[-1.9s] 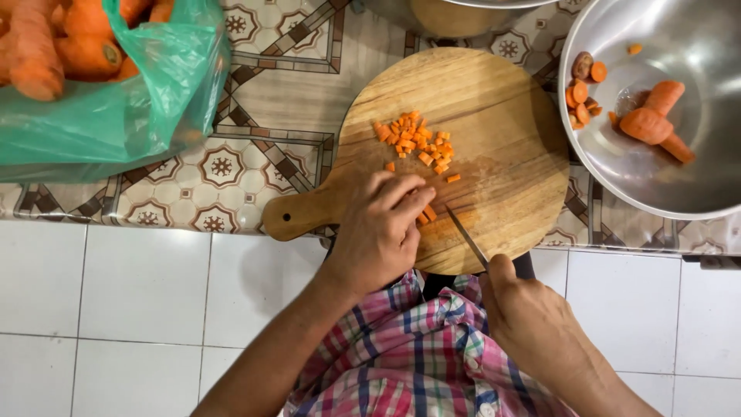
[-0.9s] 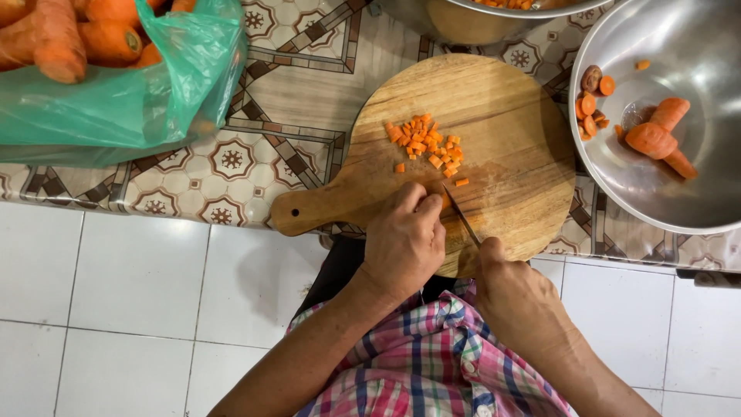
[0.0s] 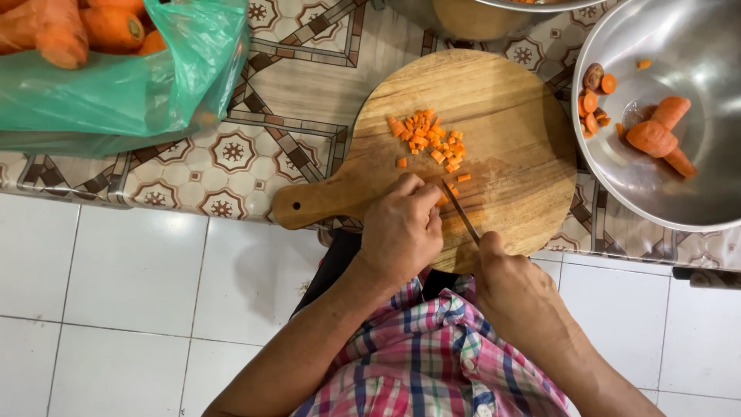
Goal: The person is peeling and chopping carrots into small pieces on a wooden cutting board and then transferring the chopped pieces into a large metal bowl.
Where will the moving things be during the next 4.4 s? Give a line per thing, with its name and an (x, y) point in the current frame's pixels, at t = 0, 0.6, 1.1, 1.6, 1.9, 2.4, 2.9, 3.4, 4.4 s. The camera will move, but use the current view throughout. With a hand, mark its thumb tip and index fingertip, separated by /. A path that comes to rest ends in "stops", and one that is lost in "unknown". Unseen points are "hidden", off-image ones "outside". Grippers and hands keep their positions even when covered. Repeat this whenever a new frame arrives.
round wooden cutting board: (459, 160) (459, 160) (459, 160) (459, 160) (459, 160) (459, 160) (459, 160) (459, 160) (426, 222)
knife with yellow handle: (470, 228) (458, 224) (463, 225) (460, 219) (453, 230) (459, 230) (444, 224) (480, 219) (482, 276)
left hand: (431, 209)/(432, 212) (429, 215)/(431, 205) (426, 212)/(429, 205) (422, 211)/(426, 207) (424, 211)/(428, 205) (424, 210)/(425, 207) (424, 209)/(423, 210) (412, 208)/(419, 194) (294, 262)/(299, 218)
right hand: (479, 259)/(485, 271) (487, 263)/(474, 272) (482, 265)/(476, 263) (477, 254)/(474, 266) (480, 264)/(470, 275) (463, 259)/(472, 270) (473, 259)/(458, 273) (488, 249)/(494, 260) (509, 307)/(520, 304)

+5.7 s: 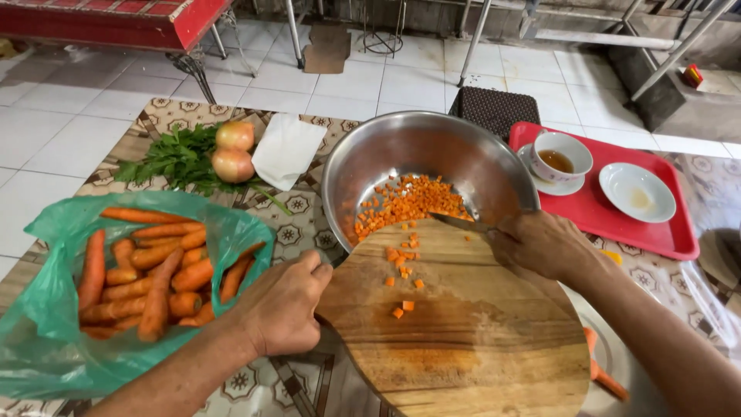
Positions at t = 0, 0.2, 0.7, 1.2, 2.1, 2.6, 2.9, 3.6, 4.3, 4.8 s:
round wooden cutting board: (452, 330) (457, 318) (462, 303) (457, 297) outside (370, 409) (386, 391) (411, 388) stops
knife with yellow handle: (475, 226) (466, 281) (456, 208) (450, 204) (608, 277) (580, 347) (591, 343) outside outside outside
pile of diced carrot: (405, 241) (407, 227) (407, 213) hidden hidden hidden hidden hidden hidden hidden
thin carrot piece: (611, 386) (611, 386) (611, 386) (611, 386) (611, 386) hidden hidden hidden outside outside
left hand: (302, 313)/(312, 298) (306, 302)/(313, 290) (313, 289)/(327, 272) (308, 281)/(321, 268) outside/(250, 395) outside outside/(292, 405) outside outside outside
right hand: (490, 236)/(511, 245) (483, 292)/(505, 298) (468, 212)/(486, 223) (471, 208)/(473, 221) (617, 304)/(621, 329) (601, 382)/(598, 356) (604, 385)/(613, 359) outside outside outside

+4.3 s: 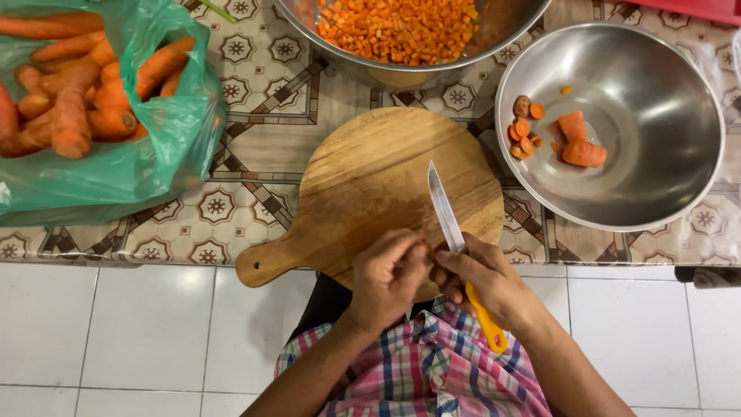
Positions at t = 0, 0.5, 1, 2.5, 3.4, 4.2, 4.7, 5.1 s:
knife with yellow handle: (453, 235) (425, 255) (420, 258) (422, 275) (419, 261) (426, 252) (426, 270) (424, 262)
thin carrot piece: (427, 250) (419, 241) (429, 231) (415, 219) stops
left hand: (424, 250)/(429, 238) (410, 250)/(408, 239) (418, 255)/(417, 242) (410, 244)/(408, 244) (406, 241)/(406, 237) (404, 244)/(399, 232) (408, 242)/(402, 242) (407, 241)/(405, 240)
right hand: (439, 254)/(434, 265) (434, 279)/(443, 288) (440, 294)/(438, 289) (464, 318)/(450, 318) (465, 297)/(452, 304) (460, 282)/(444, 288) (467, 320)/(451, 305) (468, 299)/(450, 297)

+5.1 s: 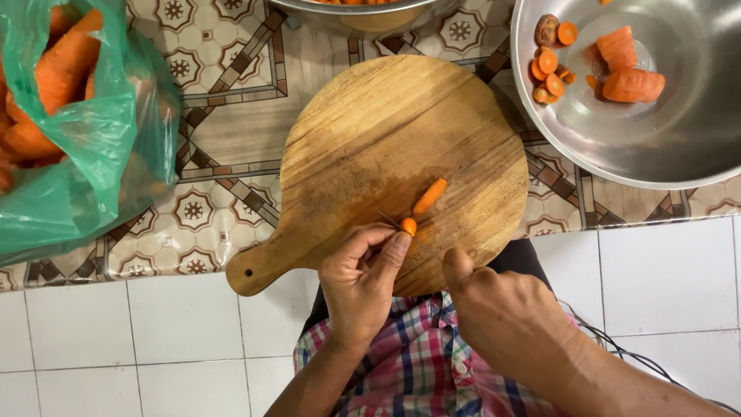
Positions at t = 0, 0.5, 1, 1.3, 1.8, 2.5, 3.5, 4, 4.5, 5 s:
knife with yellow handle: (432, 249) (437, 243) (464, 240) (445, 249) (449, 254) (436, 238) (430, 237) (473, 257) (458, 235) (448, 254)
thin carrot piece: (408, 227) (398, 231) (374, 222) (380, 229) (410, 233) (392, 232) (391, 228) (409, 234) (406, 231) (408, 225)
left hand: (407, 239)/(405, 236) (393, 243)/(393, 220) (385, 261)/(395, 249) (370, 232)/(371, 206) (412, 224)/(393, 195) (381, 234)/(374, 228) (387, 232)/(368, 209) (399, 228)/(398, 218) (391, 241)/(394, 237) (393, 245)/(398, 238)
right hand: (487, 289)/(465, 286) (462, 270)/(458, 279) (478, 264)/(491, 275) (461, 278)/(465, 282) (466, 283)/(472, 282) (465, 268)/(466, 279) (475, 263)/(462, 268) (528, 293)/(515, 299) (473, 269)/(480, 281) (489, 303)/(477, 287)

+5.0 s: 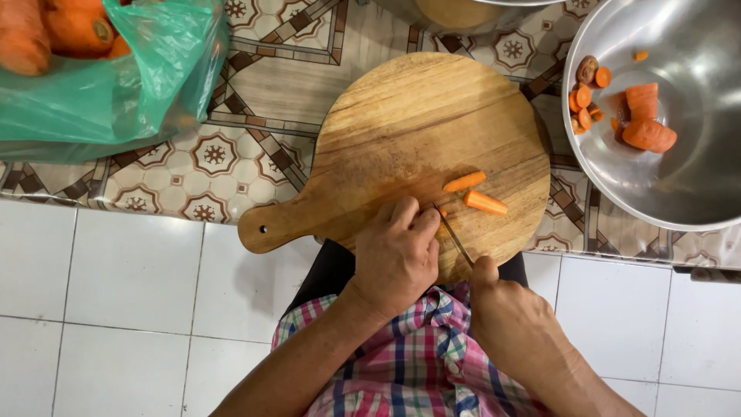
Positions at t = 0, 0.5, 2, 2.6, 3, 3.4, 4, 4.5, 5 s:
knife with yellow handle: (463, 253) (463, 246) (459, 247) (447, 248) (443, 246) (450, 248) (449, 247) (436, 252) (460, 246)
thin carrot piece: (441, 214) (436, 214) (424, 224) (419, 222) (418, 218) (417, 226) (418, 225) (412, 227) hidden
left hand: (421, 231)/(429, 225) (416, 230)/(426, 224) (412, 233)/(417, 231) (408, 236)/(413, 231) (404, 235)/(413, 227) (402, 233)/(408, 234) (405, 234)/(407, 237) (405, 232)/(406, 238) (457, 196)/(460, 179)
right hand: (495, 304)/(485, 288) (484, 289)/(484, 291) (476, 285)/(480, 286) (470, 286)/(469, 294) (466, 277)/(463, 292) (463, 284)/(469, 295) (469, 286)/(471, 284) (473, 303)/(460, 293) (468, 274)/(477, 277)

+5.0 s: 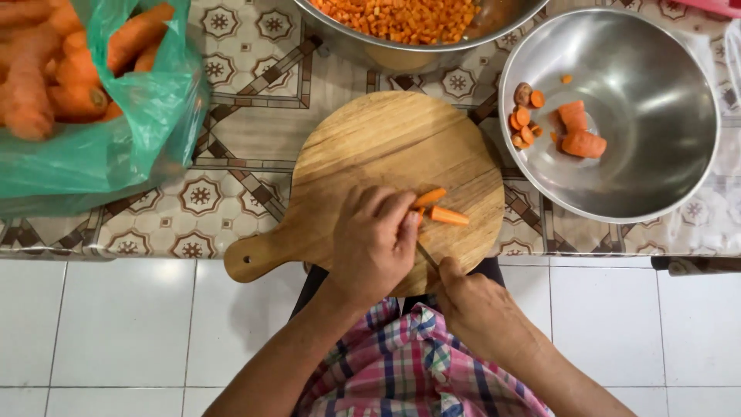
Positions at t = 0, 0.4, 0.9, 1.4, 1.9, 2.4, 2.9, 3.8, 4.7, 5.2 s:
knife with yellow handle: (428, 258) (429, 256) (429, 253) (430, 251) (416, 256) (414, 256) (419, 254) (410, 249) (443, 261) (432, 253)
tapered carrot slice: (449, 217) (434, 224) (414, 233) (394, 242) (392, 240) (391, 236) (390, 235) (389, 239) (388, 226) (394, 238)
left hand: (414, 212)/(416, 197) (456, 234)/(457, 226) (459, 196)/(456, 189) (384, 254)/(383, 224) (391, 256)/(383, 236) (393, 254)/(382, 238) (391, 251)/(381, 238) (388, 248)/(377, 242) (414, 250)/(396, 233) (383, 261)/(383, 243)
right hand: (438, 283)/(447, 286) (428, 297)/(433, 301) (455, 291)/(434, 280) (439, 283)/(452, 286) (433, 291)/(435, 299) (436, 300)/(433, 294) (426, 285)/(437, 293) (427, 278)/(425, 288) (452, 289)/(466, 302) (453, 284)/(453, 294)

